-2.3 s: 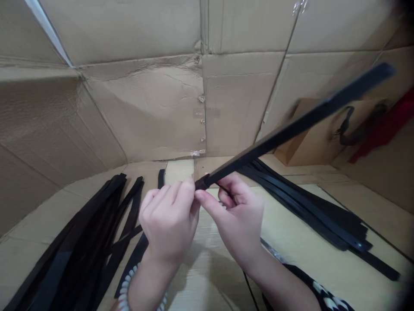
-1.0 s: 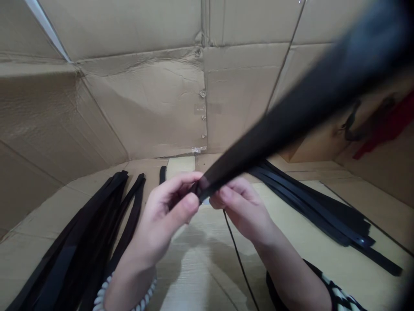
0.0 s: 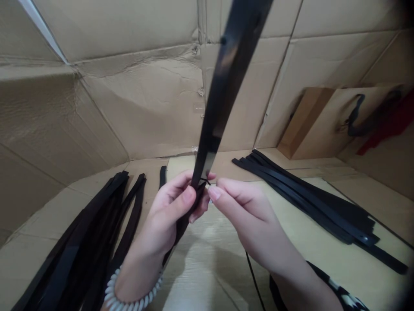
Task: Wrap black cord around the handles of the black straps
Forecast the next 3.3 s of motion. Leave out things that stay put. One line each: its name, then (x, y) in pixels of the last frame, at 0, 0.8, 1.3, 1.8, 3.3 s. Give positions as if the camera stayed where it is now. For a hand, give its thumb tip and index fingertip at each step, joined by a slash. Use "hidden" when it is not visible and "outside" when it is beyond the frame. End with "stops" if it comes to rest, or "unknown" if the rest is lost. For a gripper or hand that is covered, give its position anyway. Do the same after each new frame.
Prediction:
black strap with wrapped handle: (201, 173) (173, 182) (165, 178) (181, 191) (184, 206)
long black cord: (252, 272) (248, 264) (243, 269) (244, 278) (234, 305)
black-handled thread snips: (274, 249) (274, 249) (274, 249) (274, 249) (291, 179)
left hand: (197, 185)/(215, 181) (185, 175)/(199, 177) (202, 186)/(198, 191) (221, 205)/(213, 206) (231, 247)/(220, 243)
right hand: (204, 189)/(206, 226) (210, 180)/(222, 210) (203, 191)/(220, 221) (270, 227)/(264, 216) (278, 198)/(270, 211)

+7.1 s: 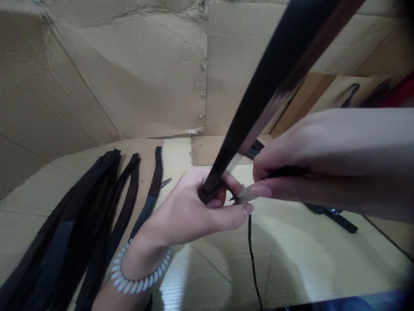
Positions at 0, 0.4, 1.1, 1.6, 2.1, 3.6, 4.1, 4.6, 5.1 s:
black strap with wrapped handle: (215, 175) (216, 176) (219, 181) (222, 187) (219, 186) (211, 181) (218, 188) (223, 191) (219, 187)
black-handled thread snips: (257, 188) (261, 186) (262, 185) (265, 189) (266, 189) (285, 191) (261, 192) (265, 188) (291, 183)
left hand: (248, 216)/(241, 203) (248, 217)/(239, 201) (256, 213)/(243, 210) (259, 231)/(245, 212) (254, 229)/(246, 212) (249, 221)/(241, 211) (254, 222)/(239, 212) (254, 231)/(241, 217) (252, 220)/(242, 212)
right hand: (241, 182)/(295, 196) (233, 199)/(283, 204) (236, 199)/(280, 207) (246, 195)/(300, 202) (248, 198)/(299, 205) (276, 189)/(309, 187) (245, 197)/(275, 189) (236, 198)/(275, 193) (277, 182)/(316, 185)

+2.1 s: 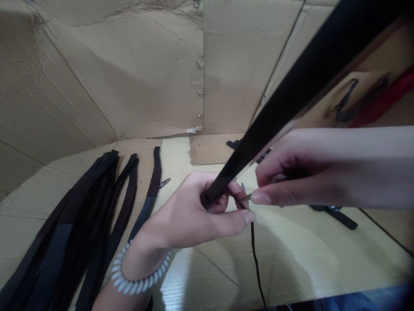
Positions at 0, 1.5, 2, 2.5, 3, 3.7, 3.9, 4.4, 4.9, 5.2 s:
black strap with wrapped handle: (217, 187) (208, 181) (215, 188) (221, 192) (216, 187) (223, 193) (223, 194) (223, 194) (223, 194) (218, 192)
black-handled thread snips: (264, 188) (283, 190) (259, 191) (263, 187) (289, 182) (264, 189) (264, 192) (266, 191) (265, 192) (263, 196)
left hand: (253, 230)/(244, 212) (247, 222)/(239, 211) (253, 222)/(237, 213) (253, 232)/(239, 218) (250, 221)/(240, 212) (253, 222)/(233, 220) (253, 225)/(242, 221) (251, 224)/(235, 220) (252, 225)/(234, 221) (250, 221)/(237, 218)
right hand: (245, 199)/(298, 204) (274, 189)/(308, 185) (242, 198)/(274, 188) (234, 199)/(273, 193) (274, 181)/(314, 183) (240, 204)/(266, 205) (249, 207)/(263, 207) (243, 213)/(274, 202) (239, 207)/(266, 209) (257, 200)/(295, 198)

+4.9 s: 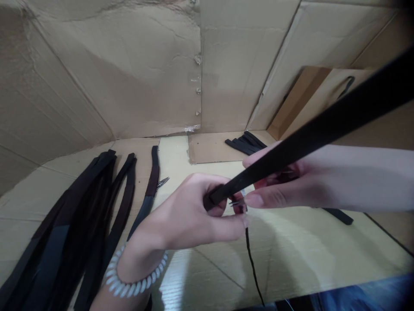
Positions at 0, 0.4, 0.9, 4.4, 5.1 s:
black strap with wrapped handle: (221, 193) (217, 190) (216, 185) (136, 130) (154, 137)
long black cord: (252, 262) (251, 262) (253, 262) (269, 161) (250, 164)
black-handled thread snips: (264, 189) (262, 194) (262, 202) (284, 207) (284, 207)
left hand: (251, 223)/(232, 220) (249, 219)/(236, 216) (249, 218)/(238, 215) (142, 110)/(155, 143) (160, 116)/(166, 146)
right hand: (238, 205)/(265, 207) (256, 198)/(294, 195) (257, 203)/(269, 210) (265, 39)/(249, 60) (273, 127)/(268, 128)

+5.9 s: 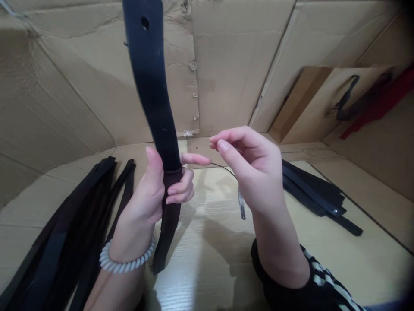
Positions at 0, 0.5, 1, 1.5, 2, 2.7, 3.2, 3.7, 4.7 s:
black strap with wrapped handle: (171, 164) (178, 162) (181, 164) (188, 169) (191, 156) (186, 169) (191, 165) (190, 169) (195, 172)
left hand: (155, 141)/(208, 168) (167, 138)/(196, 178) (163, 137)/(213, 166) (172, 148)/(218, 169) (169, 150)/(198, 188) (167, 159)/(201, 200) (160, 171)/(188, 218) (178, 162)/(186, 205) (168, 153)/(191, 215)
right hand: (215, 142)/(212, 146) (181, 173)/(187, 165) (174, 176)/(170, 161) (178, 191)/(165, 176) (177, 173)/(187, 171) (192, 178)/(194, 180) (205, 168)/(203, 175) (207, 168)/(203, 174) (199, 170)/(215, 205)

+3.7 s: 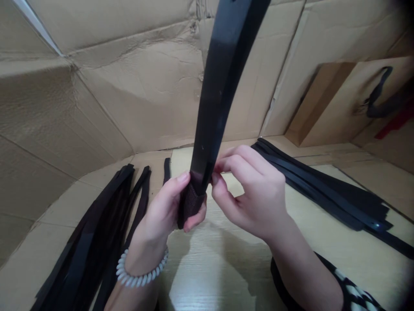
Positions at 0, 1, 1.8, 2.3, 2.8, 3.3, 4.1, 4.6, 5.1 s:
black strap with wrapped handle: (199, 177) (204, 180) (184, 165) (192, 163) (192, 162) (189, 162) (191, 162) (200, 152) (192, 160)
left hand: (188, 171)/(197, 212) (179, 163)/(201, 222) (160, 160)/(203, 176) (174, 168)/(206, 177) (198, 176)/(205, 181) (191, 170)/(204, 176) (195, 180)/(210, 164) (200, 175)/(198, 143) (178, 167)/(204, 156)
right hand: (216, 175)/(212, 182) (207, 178)/(223, 212) (209, 177)/(219, 203) (201, 192)/(208, 216) (203, 182)/(204, 194) (203, 178)/(203, 190) (203, 180)/(205, 190) (205, 168)/(211, 177) (198, 169)/(205, 179)

